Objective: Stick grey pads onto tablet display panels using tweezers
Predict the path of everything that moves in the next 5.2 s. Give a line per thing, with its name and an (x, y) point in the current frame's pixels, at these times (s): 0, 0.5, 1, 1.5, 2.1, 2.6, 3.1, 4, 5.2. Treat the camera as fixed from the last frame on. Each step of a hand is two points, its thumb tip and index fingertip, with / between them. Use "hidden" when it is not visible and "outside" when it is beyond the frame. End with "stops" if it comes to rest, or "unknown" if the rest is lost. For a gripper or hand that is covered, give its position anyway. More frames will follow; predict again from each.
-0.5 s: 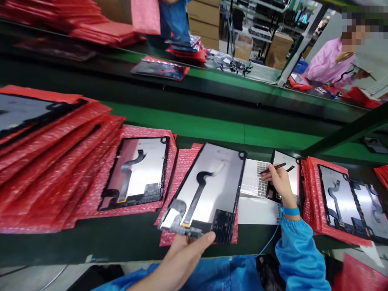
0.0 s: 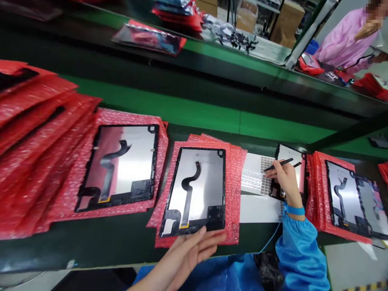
black tweezers: (279, 164) (278, 165) (259, 163) (242, 165) (241, 165) (241, 165) (285, 177) (298, 212) (200, 158)
tablet display panel: (196, 191) (201, 184) stops
small grey pad: hidden hidden (241, 173) (226, 177) (226, 179) (225, 179) (223, 178) (219, 176) hidden
left hand: (208, 228)/(217, 234) (209, 206)/(215, 186) (213, 198)/(217, 183) (219, 197)/(221, 181) (219, 197)/(222, 180) (222, 197)/(224, 178) (221, 195)/(223, 176) (251, 246)/(257, 215) (206, 230)/(207, 188)
right hand: (272, 158)/(272, 166) (271, 158)/(273, 165) (257, 156)/(256, 164) (237, 160)/(238, 168) (236, 160)/(236, 167) (235, 160)/(236, 167) (282, 172)/(278, 176) (292, 208)/(290, 212) (189, 153)/(194, 160)

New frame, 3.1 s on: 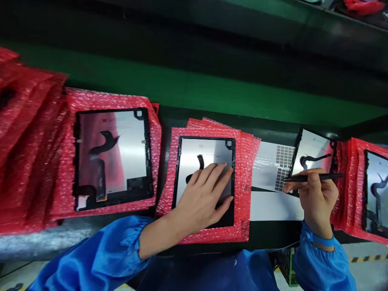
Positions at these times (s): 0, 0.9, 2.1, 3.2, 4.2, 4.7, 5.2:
black tweezers: (313, 178) (318, 212) (201, 152) (204, 151) (257, 164) stops
tablet display panel: (205, 179) (205, 179) (205, 179) (205, 179) (205, 179) (202, 183) (110, 147)
small grey pad: (205, 160) (144, 135) stops
left hand: (229, 193)/(231, 170) (262, 243)/(270, 211) (214, 226)/(214, 182) (206, 229)/(208, 190) (172, 164)/(175, 166) (176, 163)/(169, 142) (63, 127)/(26, 92)
right hand: (309, 172)/(301, 174) (312, 207)/(308, 209) (186, 146)/(194, 154) (190, 148)/(197, 153) (251, 159)/(250, 161) (255, 158)/(252, 158) (254, 158)/(250, 159)

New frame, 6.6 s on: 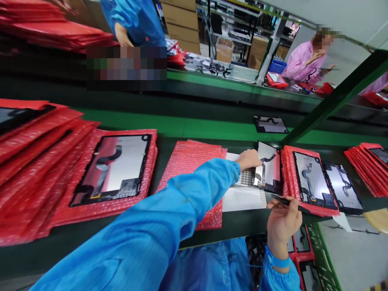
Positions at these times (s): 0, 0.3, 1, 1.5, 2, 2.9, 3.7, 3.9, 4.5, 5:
black tweezers: (290, 204) (288, 201) (258, 164) (258, 164) (256, 163) (246, 160) (225, 162) (226, 162) (225, 162) (229, 161)
tablet display panel: (270, 167) (271, 166) (190, 180) (190, 175) stops
small grey pad: hidden hidden hidden hidden hidden (229, 167) (209, 170) stops
left hand: (263, 162)/(258, 159) (266, 158)/(264, 155) (176, 173)/(175, 163) (223, 190)/(228, 176) (229, 197)/(232, 178) (217, 195)/(218, 189) (207, 185)/(209, 175) (207, 185)/(210, 174) (207, 185)/(210, 172) (207, 185)/(211, 171)
right hand: (295, 198)/(285, 198) (296, 197)/(285, 197) (253, 161)/(255, 165) (253, 160)/(255, 166) (253, 160)/(253, 165) (244, 154)/(244, 160) (220, 158)/(222, 166) (220, 158)/(222, 166) (220, 158)/(222, 165) (226, 156)/(226, 163)

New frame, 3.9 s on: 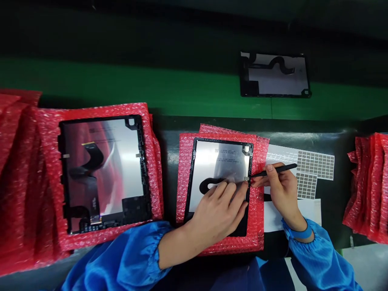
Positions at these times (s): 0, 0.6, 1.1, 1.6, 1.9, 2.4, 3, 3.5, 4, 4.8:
black tweezers: (274, 170) (274, 170) (280, 168) (354, 214) (341, 222) (337, 221) (339, 218) (347, 219) (247, 175) (217, 153)
left hand: (244, 200)/(247, 182) (244, 200)/(248, 179) (244, 200)/(249, 178) (258, 201)/(253, 179) (301, 264)/(308, 230) (300, 259)/(303, 225) (298, 256)/(305, 224) (301, 264)/(307, 229) (235, 223)/(230, 185) (232, 221)/(226, 186)
right hand: (266, 164)/(266, 171) (267, 164)/(266, 171) (277, 162)/(272, 168) (347, 208)/(337, 206) (332, 216)/(326, 216) (328, 216)/(322, 216) (332, 214)/(326, 215) (345, 213)/(336, 216) (234, 167)/(236, 172) (204, 148)/(210, 154)

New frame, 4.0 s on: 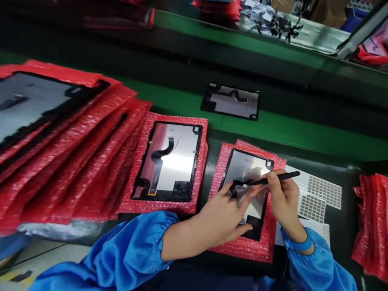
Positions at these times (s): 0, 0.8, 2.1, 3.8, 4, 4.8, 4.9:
black tweezers: (274, 179) (248, 162) (284, 183) (286, 186) (279, 198) (266, 205) (265, 206)
tablet display panel: (231, 101) (231, 101) (231, 101) hidden hidden (209, 152) (228, 174)
left hand: (251, 227)/(250, 191) (247, 226)/(244, 193) (227, 168)/(226, 168) unknown
right hand: (267, 170)/(264, 177) (240, 156)/(240, 163) (284, 178)/(275, 179) (283, 183)/(275, 184) (269, 195)/(265, 187) (258, 207)/(253, 206) (261, 210)/(253, 207)

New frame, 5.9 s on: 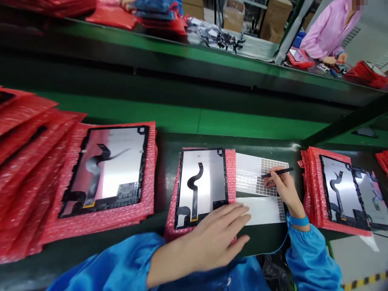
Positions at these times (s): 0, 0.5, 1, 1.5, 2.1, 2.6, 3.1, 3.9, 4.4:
black tweezers: (277, 173) (275, 172) (276, 171) (276, 171) (243, 161) (238, 159) (238, 159) (292, 189) (299, 197)
small grey pad: hidden hidden hidden hidden (230, 175) (227, 175) (225, 175) (223, 173) (221, 171)
left hand: (247, 237)/(252, 217) (254, 217)/(255, 187) (254, 216)/(256, 186) (253, 214)/(257, 185) (240, 216)/(236, 204) (225, 199)/(226, 180) (227, 199)/(226, 176) (235, 194)/(231, 174) (284, 251)/(276, 209)
right hand: (271, 171)/(270, 171) (268, 173)/(267, 173) (271, 170)/(270, 171) (270, 170)/(269, 172) (239, 160)/(239, 164) (232, 159)/(234, 164) (232, 160)/(233, 164) (287, 188)/(283, 187) (291, 195)/(289, 194)

